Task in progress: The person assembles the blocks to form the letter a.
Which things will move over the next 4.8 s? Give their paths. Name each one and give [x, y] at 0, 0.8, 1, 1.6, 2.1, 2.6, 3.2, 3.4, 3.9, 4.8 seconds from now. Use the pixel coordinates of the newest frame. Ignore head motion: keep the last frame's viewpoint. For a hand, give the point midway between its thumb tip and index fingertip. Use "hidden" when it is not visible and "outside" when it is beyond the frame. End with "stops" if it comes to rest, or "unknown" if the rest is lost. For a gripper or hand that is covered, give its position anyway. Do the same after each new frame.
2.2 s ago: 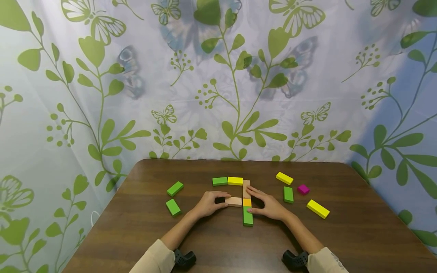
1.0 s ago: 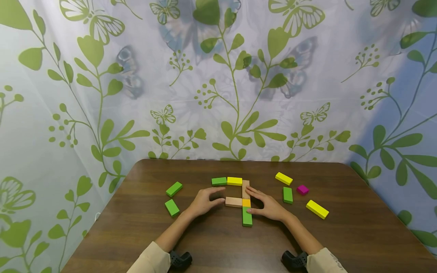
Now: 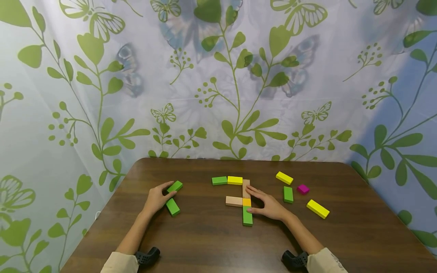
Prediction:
green block: [175, 187] [176, 187] [180, 186] [211, 195] [215, 200] stops
left hand: [177, 187] [177, 188] [182, 187] [212, 196] [218, 200] [219, 201] unknown

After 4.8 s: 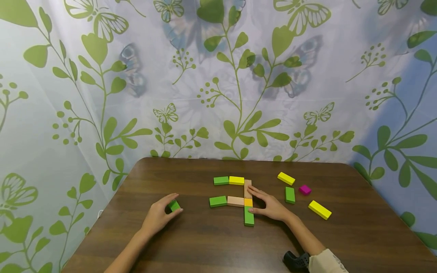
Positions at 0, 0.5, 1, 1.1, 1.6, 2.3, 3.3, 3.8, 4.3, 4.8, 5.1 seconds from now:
green block: [174, 206] [175, 206] [181, 208] [185, 208] [201, 212] [203, 215] stops
left hand: [183, 203] [179, 207] [186, 208] [190, 208] [207, 212] [210, 214] [217, 201] stops

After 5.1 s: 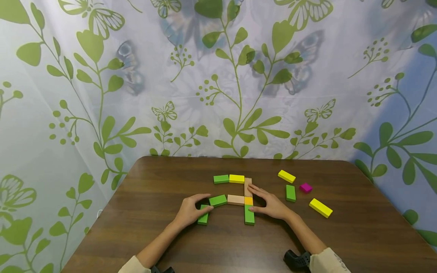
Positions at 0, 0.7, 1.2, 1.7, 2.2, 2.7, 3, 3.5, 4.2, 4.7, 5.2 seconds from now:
left hand: [215, 202] [207, 214] stops
right hand: [252, 199] [252, 199] [252, 199] [252, 199] [252, 199] [252, 199] [252, 198] [253, 196] [269, 174] [289, 170] [290, 176]

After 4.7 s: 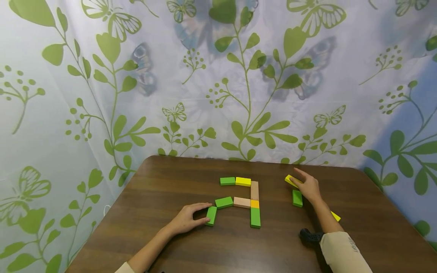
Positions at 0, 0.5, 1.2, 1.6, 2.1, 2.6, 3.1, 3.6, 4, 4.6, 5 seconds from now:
yellow block: [292, 181] [293, 181] [288, 180] [264, 190] [235, 224] [224, 237] [224, 238] [220, 236] stops
right hand: [296, 174] [297, 180] [291, 180] [267, 193] [237, 226] [226, 238] [232, 240] [227, 240] stops

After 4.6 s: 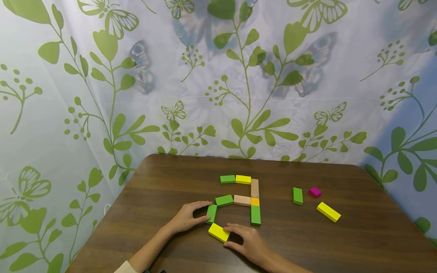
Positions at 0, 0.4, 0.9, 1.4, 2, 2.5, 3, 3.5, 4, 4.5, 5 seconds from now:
green block: [298, 196] [298, 196] [298, 196] [298, 196] [298, 196] [298, 196] [297, 194] [294, 194] [261, 209] [246, 248] [246, 246]
right hand: [226, 238] [226, 239] [227, 238] [227, 237] [245, 215] [287, 188] [297, 192] [293, 193] [260, 211] [246, 251] [247, 247]

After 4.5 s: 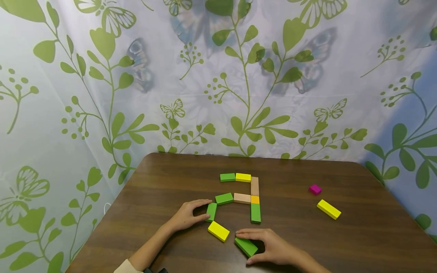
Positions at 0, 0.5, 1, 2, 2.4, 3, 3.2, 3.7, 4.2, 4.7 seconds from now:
green block: [246, 246] [245, 245] [243, 241] [240, 238] stops
small magenta block: [315, 189] [315, 189] [315, 189] [315, 189] [315, 189] [315, 189] [315, 189] [315, 189] [315, 189] [305, 187]
right hand: [246, 249] [247, 246] [245, 240] unknown

